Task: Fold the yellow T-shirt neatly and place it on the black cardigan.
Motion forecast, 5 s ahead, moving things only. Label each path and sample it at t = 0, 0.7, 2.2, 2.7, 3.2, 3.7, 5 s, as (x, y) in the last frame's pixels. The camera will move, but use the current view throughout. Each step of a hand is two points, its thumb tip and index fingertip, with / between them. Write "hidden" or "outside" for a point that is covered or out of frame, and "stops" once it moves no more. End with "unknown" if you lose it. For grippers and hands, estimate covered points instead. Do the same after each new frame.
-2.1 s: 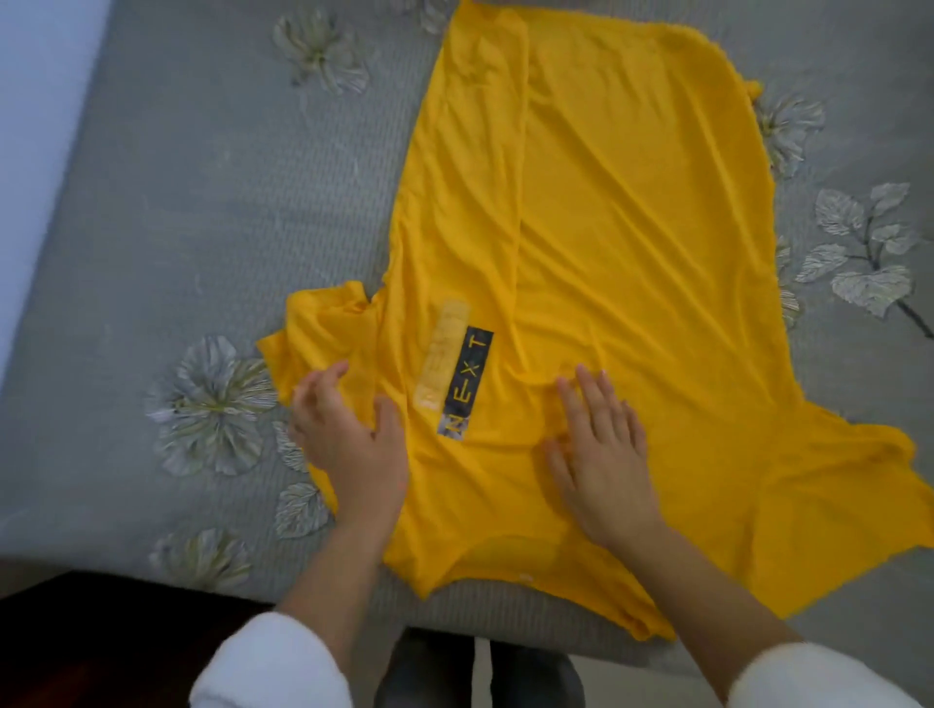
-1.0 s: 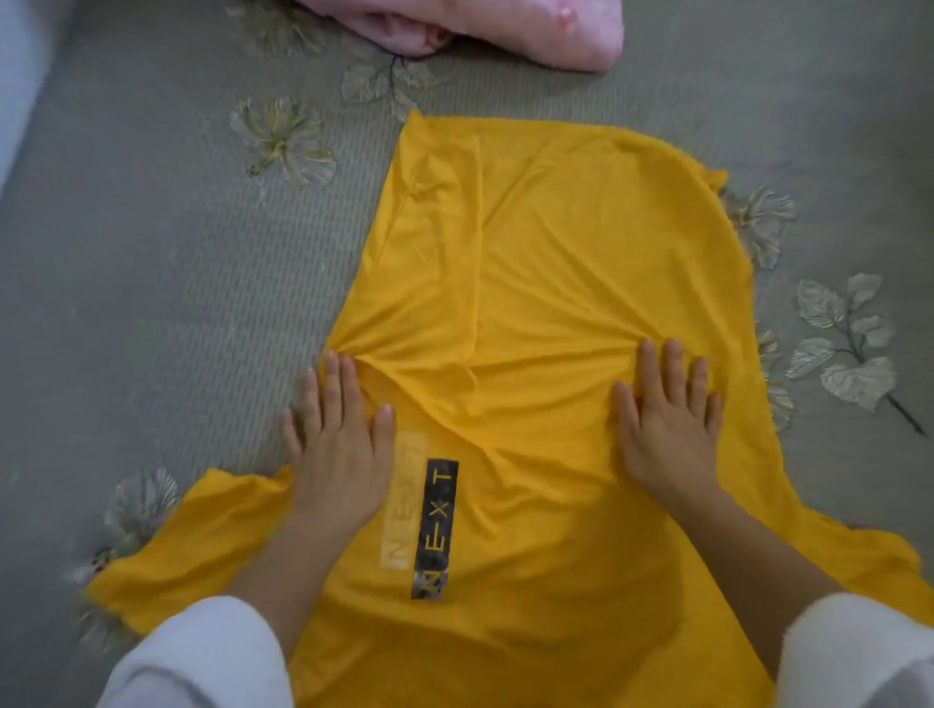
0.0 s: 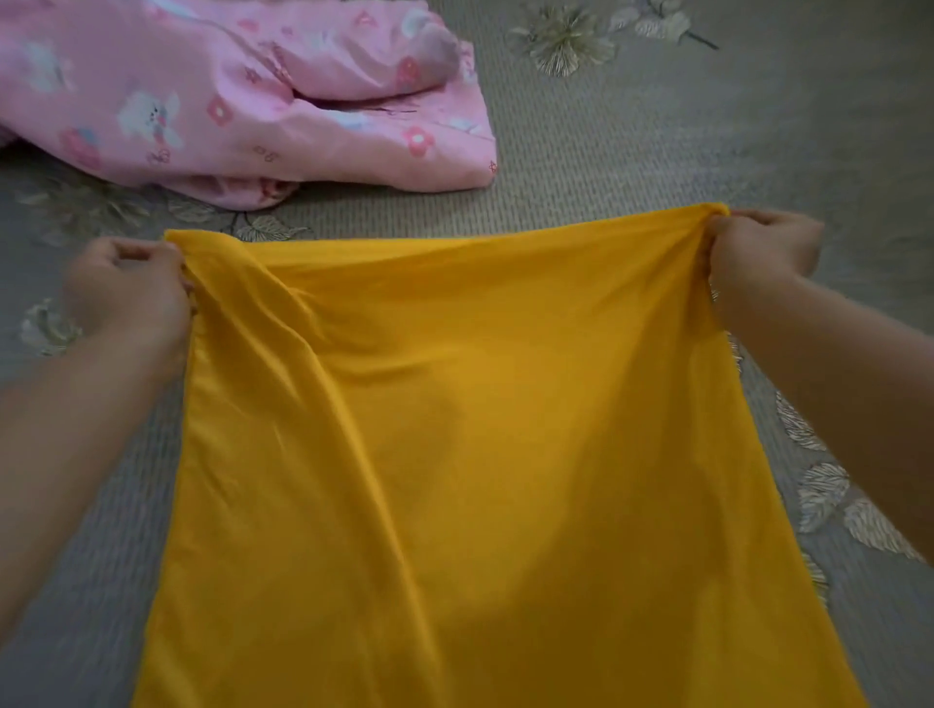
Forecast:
yellow T-shirt: (489, 599) (484, 606) (499, 616) (478, 640) (499, 682) outside outside
left hand: (168, 240)/(166, 252) (277, 268)/(265, 254) (470, 691)/(432, 586) outside outside outside outside
right hand: (710, 227)/(707, 214) (589, 252)/(598, 227) outside/(668, 601) outside outside outside outside

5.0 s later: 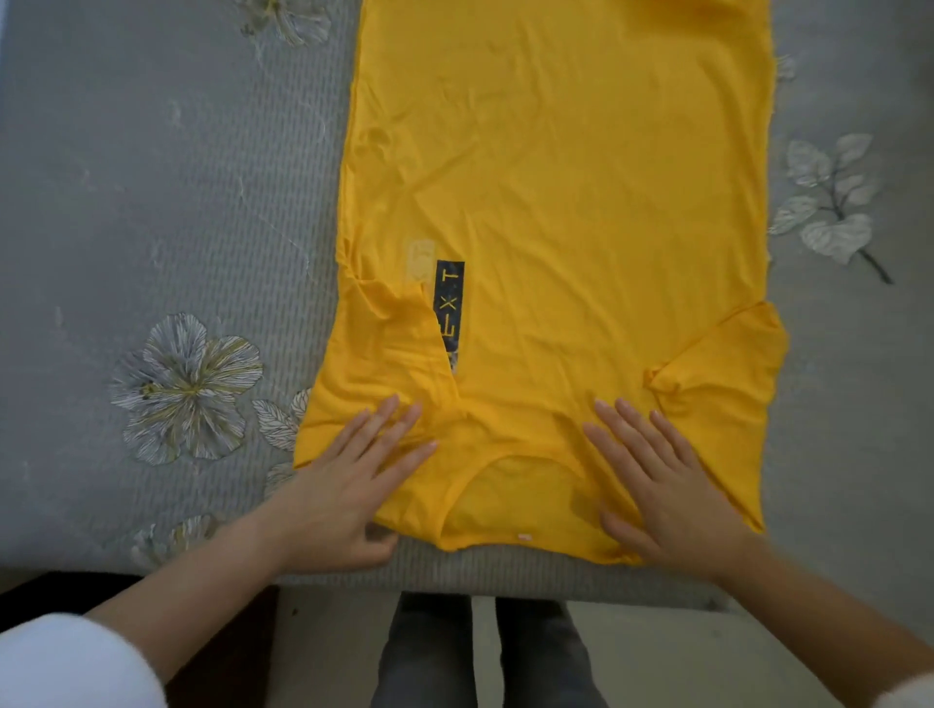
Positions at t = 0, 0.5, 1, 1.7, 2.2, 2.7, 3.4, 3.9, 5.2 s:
yellow T-shirt: (555, 270) (548, 262) (552, 358) (549, 237) (548, 232) (551, 283) (531, 285) (532, 284) (447, 299)
left hand: (402, 533)/(432, 439) (379, 469)/(412, 446) (384, 475)/(394, 471) (374, 65)/(352, 30) (445, 261)/(408, 211) (437, 341)/(401, 287) (778, 486)/(739, 419) (704, 407)/(712, 397) (321, 361)/(306, 374)
right hand: (592, 498)/(584, 420) (693, 515)/(663, 450) (761, 496)/(781, 473) (740, 113)/(765, 75) (696, 226)/(727, 184) (657, 405)/(666, 355) (751, 238)/(795, 210) (736, 210)/(752, 199) (493, 310)/(520, 263)

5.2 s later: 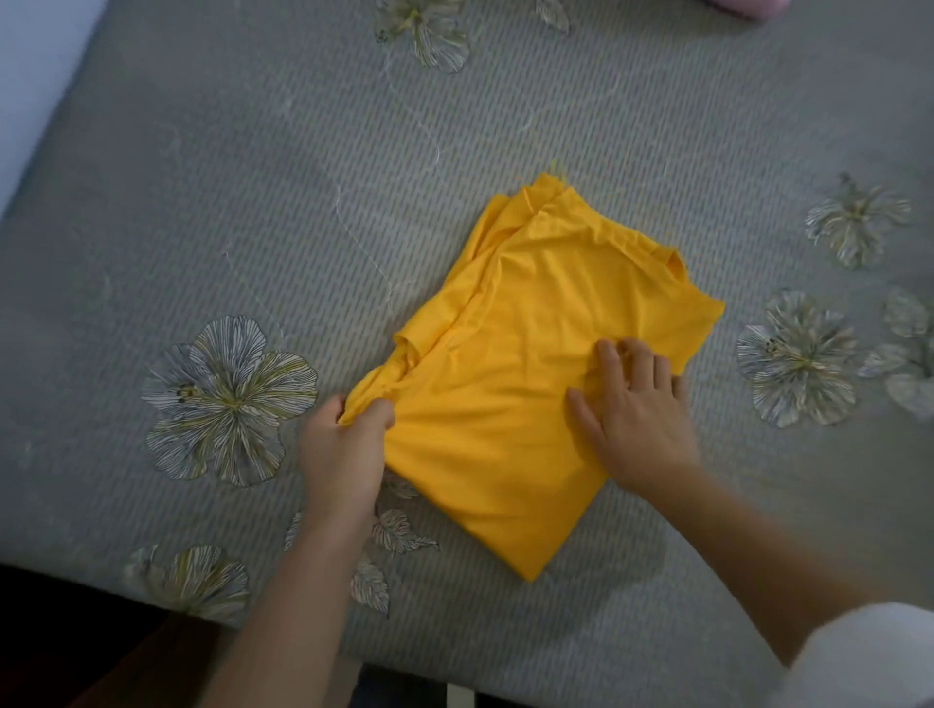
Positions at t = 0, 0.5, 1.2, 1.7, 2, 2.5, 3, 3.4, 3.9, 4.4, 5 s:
yellow T-shirt: (533, 372) (524, 406) (616, 501) hidden hidden hidden hidden hidden hidden outside outside
left hand: (388, 409)/(372, 423) (438, 385)/(380, 314) (481, 447)/(496, 439) outside unknown
right hand: (572, 392)/(607, 347) (535, 304)/(542, 211) (714, 444)/(745, 428) outside unknown

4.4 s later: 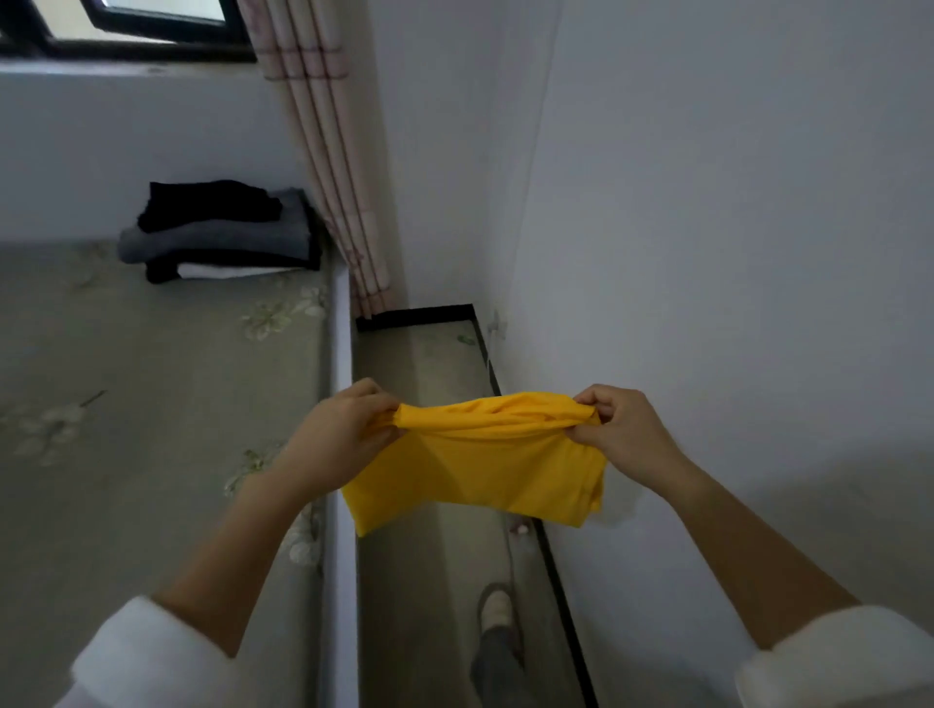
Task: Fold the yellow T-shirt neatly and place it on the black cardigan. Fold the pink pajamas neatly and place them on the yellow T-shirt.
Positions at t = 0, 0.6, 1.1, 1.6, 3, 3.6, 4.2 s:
yellow T-shirt: (479, 457) (390, 231) (278, 153) (193, 116) (205, 172) (213, 157) hidden
left hand: (401, 426)/(402, 413) (315, 237)/(319, 229) (218, 169)/(215, 162) (114, 135)/(131, 128) (207, 192)/(190, 193) (163, 241)/(142, 255) (73, 454)/(32, 503)
right hand: (567, 433)/(566, 419) (432, 224)/(430, 214) (323, 154)/(319, 146) (241, 137)/(239, 129) (240, 201)/(245, 194) (196, 233)/(180, 225) (112, 430)/(38, 445)

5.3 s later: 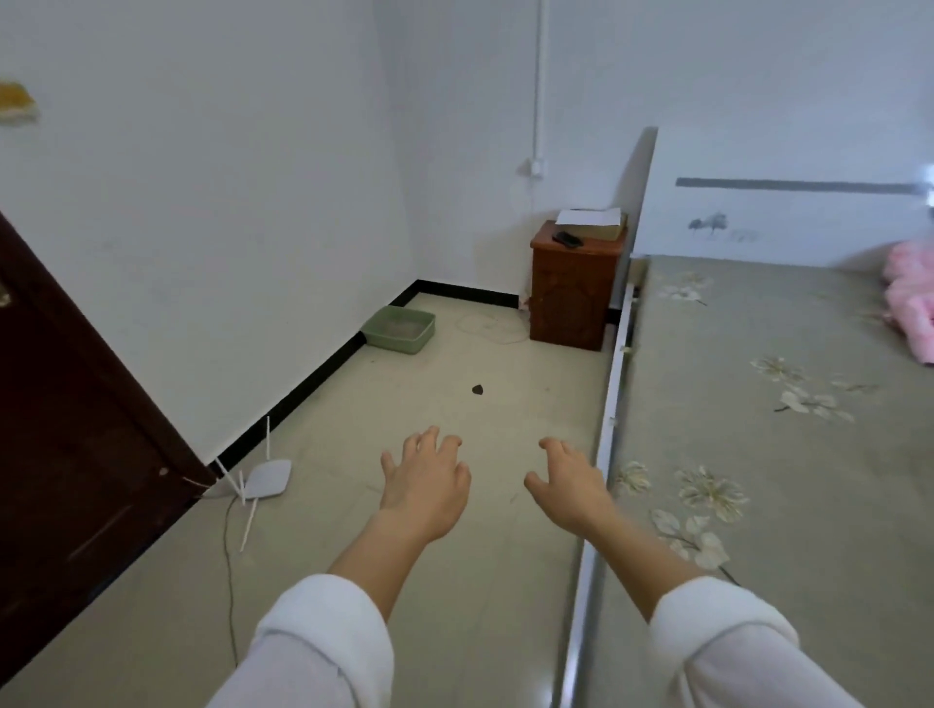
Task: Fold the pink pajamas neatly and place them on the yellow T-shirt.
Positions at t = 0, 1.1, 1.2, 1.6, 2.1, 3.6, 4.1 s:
pink patterned hooded pajama top: (914, 299) (914, 299) (914, 299) (914, 299) (914, 299) (907, 302) (825, 307)
left hand: (458, 457)/(456, 436) (587, 269)/(593, 267) (598, 258)/(604, 257) (635, 230)/(642, 233) (699, 233)/(702, 237) (806, 296)/(817, 293) (752, 302)/(770, 302)
right hand: (528, 469)/(542, 439) (621, 291)/(642, 286) (630, 279)/(651, 275) (659, 252)/(681, 253) (719, 252)/(739, 258) (875, 309)/(886, 311) (781, 320)/(791, 324)

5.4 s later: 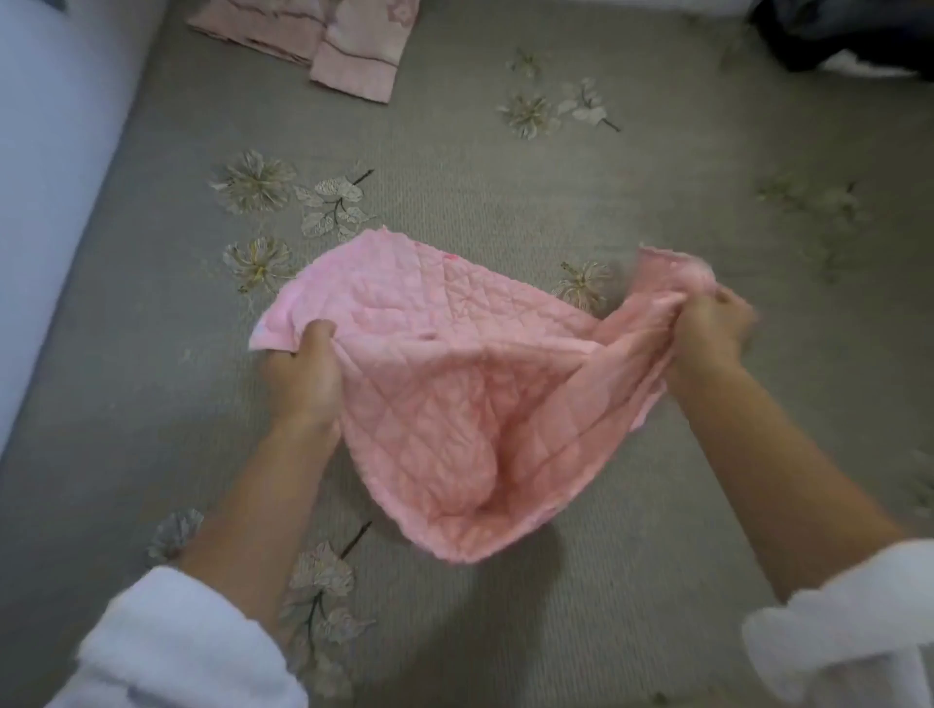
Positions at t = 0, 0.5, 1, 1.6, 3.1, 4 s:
pink patterned hooded pajama top: (474, 387) (555, 473) (576, 481) (553, 522) (543, 449) (543, 436)
left hand: (331, 318)/(316, 314) (408, 578)/(384, 537) (495, 623)/(485, 584) (489, 677)/(500, 668) (528, 400)/(523, 388) (364, 360)/(334, 370)
right hand: (683, 299)/(672, 282) (735, 555)/(722, 546) (696, 577)/(690, 535) (692, 606)/(688, 597) (570, 412)/(551, 404) (512, 405)/(520, 366)

